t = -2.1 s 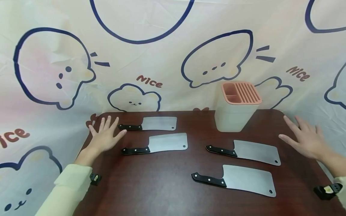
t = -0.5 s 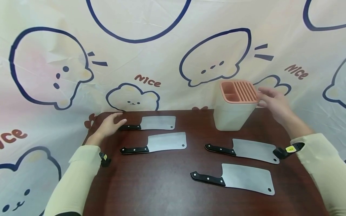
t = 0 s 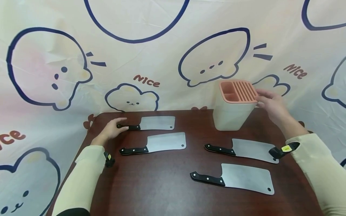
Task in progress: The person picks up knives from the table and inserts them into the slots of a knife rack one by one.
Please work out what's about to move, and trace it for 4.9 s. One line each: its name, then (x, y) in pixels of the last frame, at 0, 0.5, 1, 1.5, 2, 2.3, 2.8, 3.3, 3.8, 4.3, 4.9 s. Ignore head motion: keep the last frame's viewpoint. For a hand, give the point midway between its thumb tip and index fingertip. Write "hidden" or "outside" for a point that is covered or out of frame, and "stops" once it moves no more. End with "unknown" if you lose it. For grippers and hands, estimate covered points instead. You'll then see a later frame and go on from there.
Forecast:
steel cleaver with black handle: (148, 124) (148, 124) (147, 125) (145, 123) (146, 117) (146, 113) (148, 111) (147, 108) (145, 107) (152, 104) (166, 102)
left hand: (124, 123) (125, 129) (124, 130) (121, 126) (120, 107) (120, 100) (127, 95) (128, 88) (132, 83) (142, 76) (162, 71)

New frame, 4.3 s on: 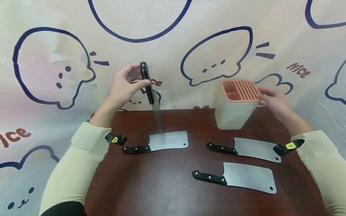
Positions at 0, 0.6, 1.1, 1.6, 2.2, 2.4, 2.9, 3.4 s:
steel cleaver with black handle: (155, 103) (168, 101) (179, 100) (193, 102) (201, 102) (202, 103) (206, 101) (212, 90)
left hand: (145, 75) (165, 70) (177, 67) (193, 67) (202, 68) (203, 69) (183, 73) (157, 94)
right hand: (253, 89) (251, 78) (227, 79) (205, 80) (198, 86) (199, 87) (204, 85) (215, 70)

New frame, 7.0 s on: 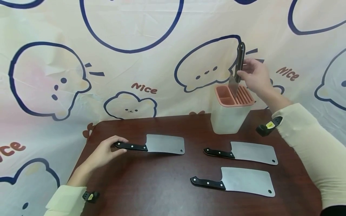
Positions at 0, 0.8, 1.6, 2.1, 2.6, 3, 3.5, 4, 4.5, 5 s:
steel cleaver with black handle: (236, 82) (234, 92) (232, 93) stops
steel cleaver with black handle: (153, 144) (151, 138) (146, 135) (145, 132) (155, 132) (166, 131) (180, 127) (194, 122) (201, 120) (204, 120)
left hand: (123, 147) (122, 130) (126, 119) (128, 111) (144, 106) (159, 104) (177, 100) (194, 93) (201, 89) (203, 89)
right hand: (236, 65) (232, 81) (231, 82) (236, 83) (235, 87) (227, 94) (215, 102) (203, 106) stops

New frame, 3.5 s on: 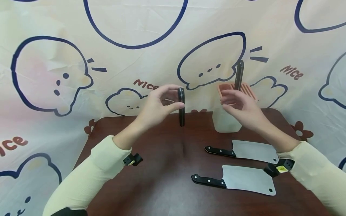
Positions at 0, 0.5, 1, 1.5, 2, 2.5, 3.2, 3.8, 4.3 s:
steel cleaver with black handle: (182, 125) (197, 120) (204, 118) (206, 118) (214, 114) (229, 108) (259, 92) (276, 68) (269, 60)
left hand: (180, 97) (197, 91) (204, 87) (207, 87) (197, 89) (184, 105) (186, 141) (193, 162) (201, 175)
right hand: (218, 100) (206, 104) (203, 106) (205, 105) (215, 100) (233, 91) (269, 73) (292, 45) (282, 37)

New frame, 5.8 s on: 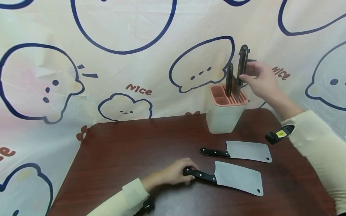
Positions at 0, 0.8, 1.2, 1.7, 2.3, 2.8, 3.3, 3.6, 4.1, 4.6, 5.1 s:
steel cleaver with black handle: (238, 86) (236, 94) (236, 95) (236, 94) (233, 91) stops
steel cleaver with black handle: (225, 175) (215, 167) (206, 162) (196, 156) (182, 147) (166, 142) (165, 132) (171, 129) (181, 124) (186, 123) (187, 123)
left hand: (193, 174) (184, 156) (177, 147) (171, 139) (158, 127) (149, 116) (157, 105) (166, 99) (179, 93) (183, 89) (185, 89)
right hand: (238, 68) (233, 85) (232, 87) (233, 85) (244, 83) (236, 86) (214, 94) (203, 99) (186, 105) (181, 106) (182, 105)

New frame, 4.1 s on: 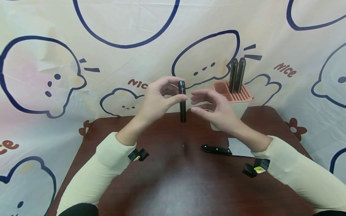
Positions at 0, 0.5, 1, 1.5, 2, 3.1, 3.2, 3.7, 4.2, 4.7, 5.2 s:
steel cleaver with black handle: (183, 121) (189, 120) (190, 120) (192, 118) (204, 116) (236, 118) (238, 118) (253, 112) (269, 96) (278, 72) (273, 58)
left hand: (182, 89) (187, 86) (188, 85) (183, 80) (173, 90) (204, 132) (207, 136) (209, 149) (209, 152) stops
right hand: (189, 102) (184, 102) (185, 102) (188, 100) (204, 98) (241, 96) (244, 96) (263, 90) (283, 70) (299, 40) (291, 27)

